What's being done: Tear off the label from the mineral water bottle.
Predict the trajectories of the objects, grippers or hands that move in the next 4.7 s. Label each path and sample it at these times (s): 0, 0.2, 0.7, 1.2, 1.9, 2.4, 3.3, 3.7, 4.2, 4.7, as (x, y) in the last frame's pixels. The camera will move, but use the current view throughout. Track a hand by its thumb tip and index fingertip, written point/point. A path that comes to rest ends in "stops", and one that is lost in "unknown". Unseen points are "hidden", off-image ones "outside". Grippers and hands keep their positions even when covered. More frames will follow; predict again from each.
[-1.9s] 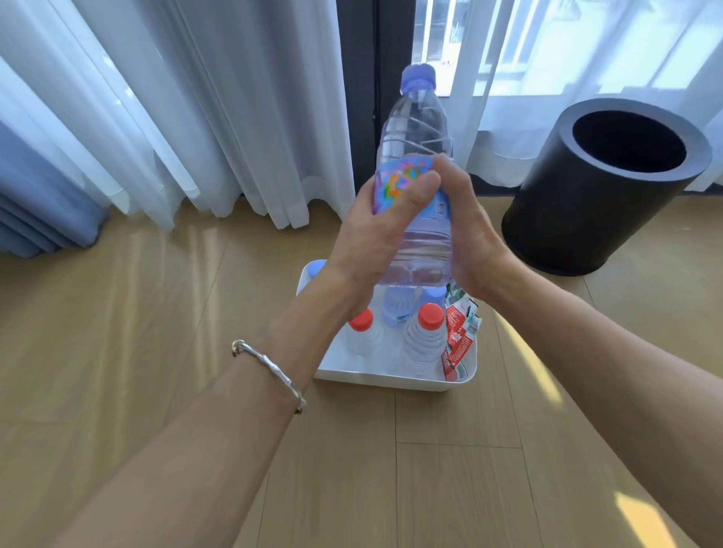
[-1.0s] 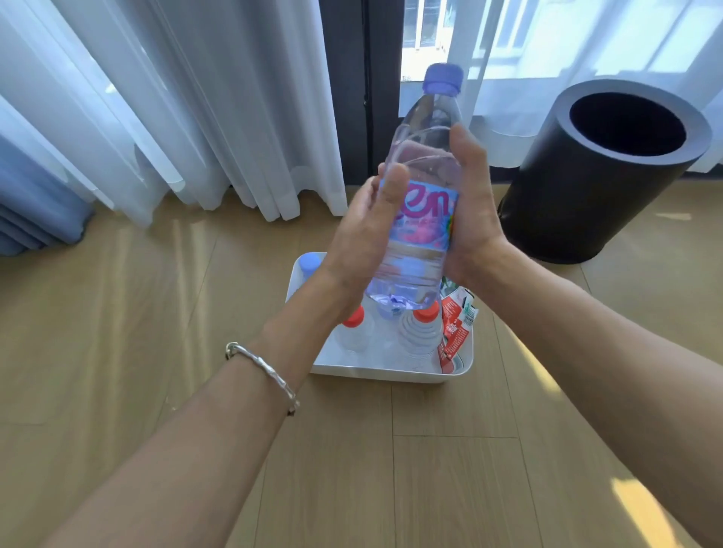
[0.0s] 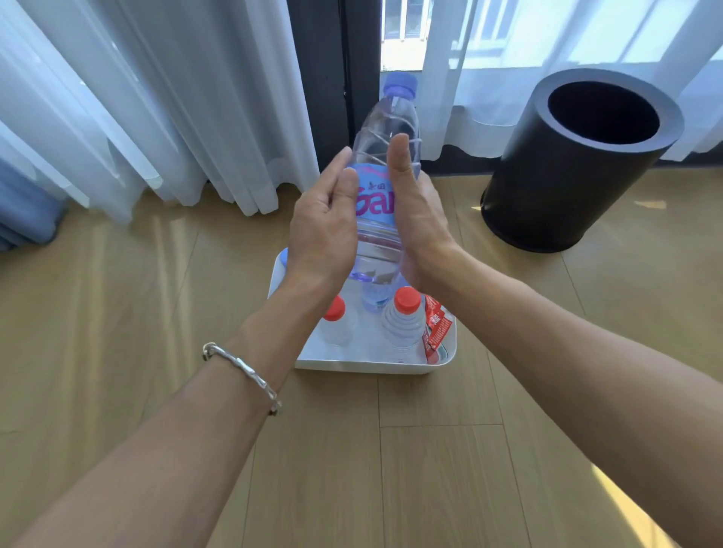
purple-capped water bottle: (382, 181) (383, 180) (373, 185) (369, 183) (393, 178) (373, 190) (281, 227) (293, 287) (299, 335) (296, 333)
blue and pink Ganten label: (375, 195) (377, 197) (373, 199) (367, 196) (387, 181) (364, 198) (384, 269) (369, 267) (367, 300) (373, 322)
left hand: (349, 167)/(348, 147) (335, 167)/(350, 157) (389, 169)/(377, 171) (333, 158)/(328, 146) (349, 165)/(359, 165) (302, 120)/(285, 116) (308, 176)/(266, 157) (317, 254)/(284, 243) (311, 324)/(286, 308) (310, 259)/(310, 257)
right hand: (388, 137)/(368, 167) (381, 128)/(354, 176) (395, 140)/(353, 171) (380, 124)/(346, 172) (410, 134)/(353, 167) (383, 151)/(336, 186) (370, 230)/(388, 235) (376, 259)/(362, 242) (357, 290)/(355, 273) (404, 258)/(407, 260)

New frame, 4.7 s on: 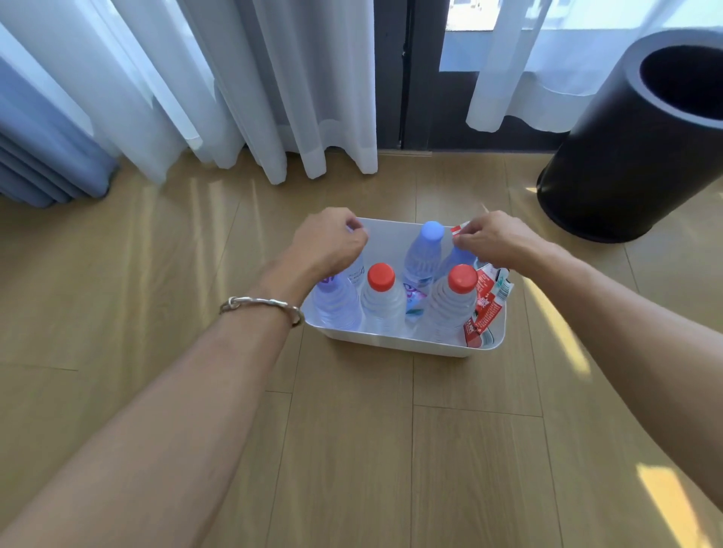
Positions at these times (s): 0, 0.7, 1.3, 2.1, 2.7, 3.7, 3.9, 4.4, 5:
slim blue-capped water bottle: (458, 260) (473, 204) (398, 156) (399, 164) (453, 114) (400, 117) (346, 116) (338, 140) (338, 121)
clear and blue label: hidden (466, 241) (409, 223) (404, 225) (460, 173) (408, 158) (367, 152) (387, 154) (390, 132)
red and white label: (487, 303) (512, 232) (489, 229) (471, 269) (463, 249) stops
left hand: (362, 228)/(360, 226) (449, 177)/(429, 157) (446, 143)/(423, 128) (446, 143)/(416, 134) (496, 76)/(460, 84) (418, 65)/(388, 96) (362, 64)/(335, 105) (313, 94)/(328, 105) (351, 68)/(327, 96)
right hand: (458, 234)/(459, 237) (477, 140)/(482, 161) (464, 119)/(445, 166) (475, 292)/(484, 286) (485, 128)/(452, 143) (415, 130)/(400, 121) (380, 137)/(386, 141) (397, 145)/(397, 159) (414, 109)/(368, 143)

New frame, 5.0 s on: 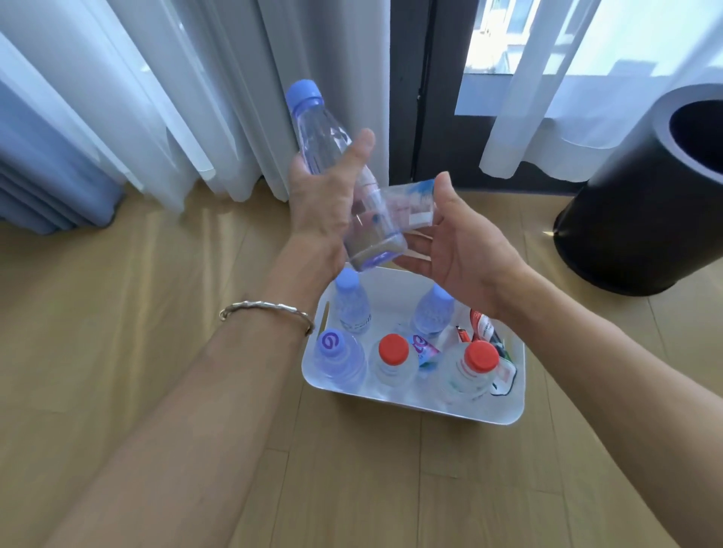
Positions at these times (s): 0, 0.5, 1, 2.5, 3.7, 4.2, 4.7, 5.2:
slim blue-capped water bottle: (349, 181) (323, 194) (340, 204) (414, 249) (503, 282) (520, 282) (491, 333) (469, 344)
clear and blue label: (407, 206) (378, 232) (413, 226) (464, 285) (472, 302) stops
left hand: (366, 132)/(338, 152) (368, 146)/(309, 141) (364, 148)/(357, 152) (441, 176)/(436, 179) (490, 214)/(467, 186) (467, 220)/(414, 169) (432, 229)/(424, 205) (429, 238)/(428, 222)
right hand: (433, 175)/(380, 205) (370, 220)/(353, 212) (416, 213)/(403, 217) (461, 296)/(453, 271) (476, 172)/(453, 222) (463, 177)/(482, 206) (463, 303)/(486, 302) (449, 292)/(462, 288)

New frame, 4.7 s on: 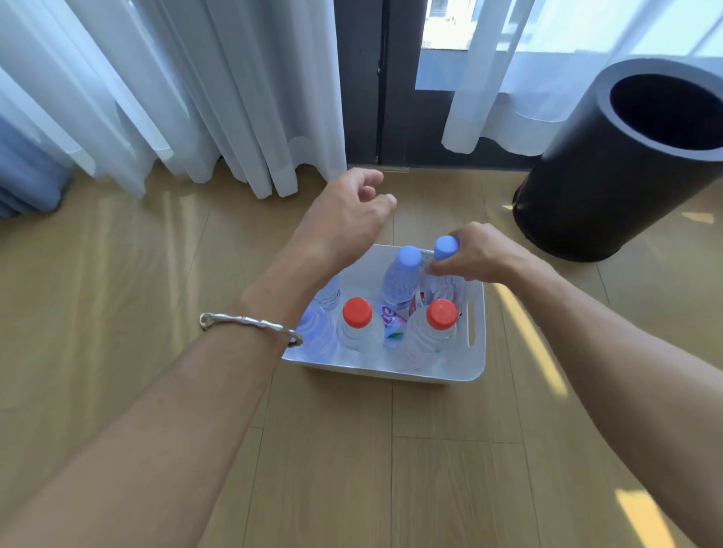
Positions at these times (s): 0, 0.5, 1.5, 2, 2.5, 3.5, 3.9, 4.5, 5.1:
slim blue-capped water bottle: (443, 277) (426, 290) stops
slim blue-capped water bottle: (401, 280) (402, 280) (369, 154) (279, 157) (277, 149) (265, 140) (281, 142) (305, 154) (300, 162)
clear and blue label: (398, 298) (398, 297) (378, 239) (323, 222) (330, 209) (321, 192) (346, 176) (378, 185) (412, 205)
left hand: (390, 190)/(383, 170) (389, 201)/(388, 187) (434, 184)/(405, 166) (326, 139)/(307, 159) (322, 127)/(298, 152) (312, 124)/(278, 133) (324, 129)/(307, 131) (309, 135)/(321, 140) (314, 127)/(329, 146)
right hand: (427, 269)/(448, 268) (413, 259)/(426, 256) (400, 49)/(394, 58) (308, 180)/(313, 203) (327, 164)/(324, 164) (316, 184)/(305, 198) (362, 168)/(345, 184) (383, 178)/(373, 187) (422, 199)/(418, 215)

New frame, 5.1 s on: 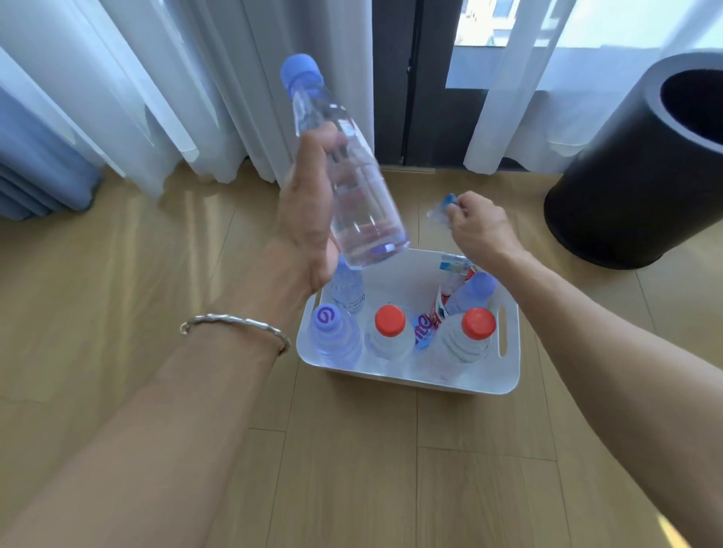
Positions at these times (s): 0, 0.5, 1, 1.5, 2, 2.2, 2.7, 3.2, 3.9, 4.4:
slim blue-capped water bottle: (345, 167) (320, 169) (336, 172) (400, 177) (406, 250) (400, 277) (409, 269) (411, 282) (414, 302) (414, 302)
slim blue-capped water bottle: (347, 287) (347, 287) (347, 287) (347, 287) (347, 287) (347, 287) (347, 287) (347, 287) (346, 282) (361, 236)
clear and blue label: (445, 209) (406, 244) (412, 251) (414, 261) hidden hidden hidden hidden (408, 258) (409, 259)
clear and blue label: (349, 299) (349, 299) (349, 299) (349, 299) (349, 299) (349, 299) (349, 299) (349, 299) (360, 285) (370, 272)
left hand: (354, 129)/(366, 148) (321, 140)/(343, 154) (335, 146)/(353, 154) (430, 188)/(394, 160) (372, 206)/(366, 168) (348, 206)/(350, 184) (349, 220)/(349, 197) (349, 230)/(347, 205) (345, 266)/(350, 233) (359, 184)/(349, 181)
right hand: (455, 203)/(449, 219) (413, 240)/(418, 248) (411, 286)/(415, 251) (438, 94)/(388, 145) (385, 223)/(409, 213) (385, 259)/(401, 240) (403, 245)/(413, 231) (399, 269)/(411, 252) (415, 257)/(422, 267) (361, 252)/(363, 215)

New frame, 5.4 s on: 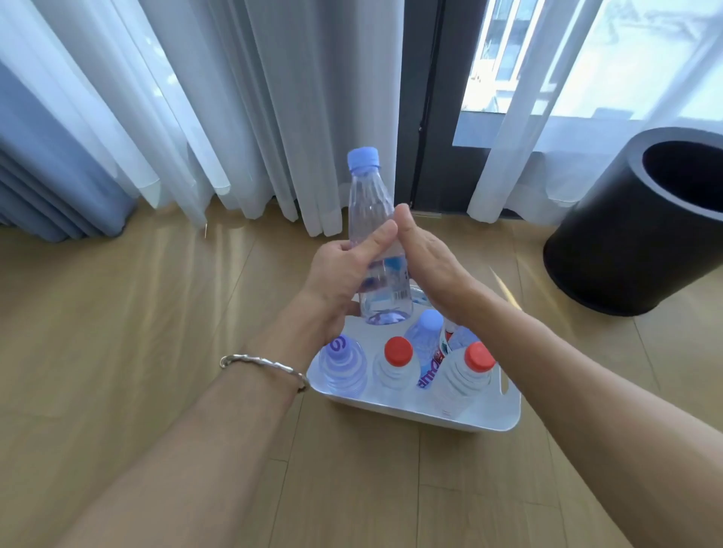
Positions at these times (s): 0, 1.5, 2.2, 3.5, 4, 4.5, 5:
slim blue-capped water bottle: (377, 240) (346, 228) (338, 224) (317, 219) (329, 209) (317, 254) (335, 253)
clear and blue label: (384, 280) (370, 267) (369, 264) (365, 239) (375, 227) (359, 245) (404, 238)
left hand: (393, 223)/(391, 244) (371, 217)/(345, 232) (371, 210)/(340, 226) (312, 183)/(331, 210) (323, 172)/(338, 201) (343, 201)/(304, 225) (363, 240)/(327, 219)
right hand: (395, 207)/(359, 232) (371, 242)/(360, 237) (373, 237)/(375, 254) (357, 240)/(334, 261) (391, 209)/(362, 221) (350, 248)/(345, 255) (409, 214)/(401, 235)

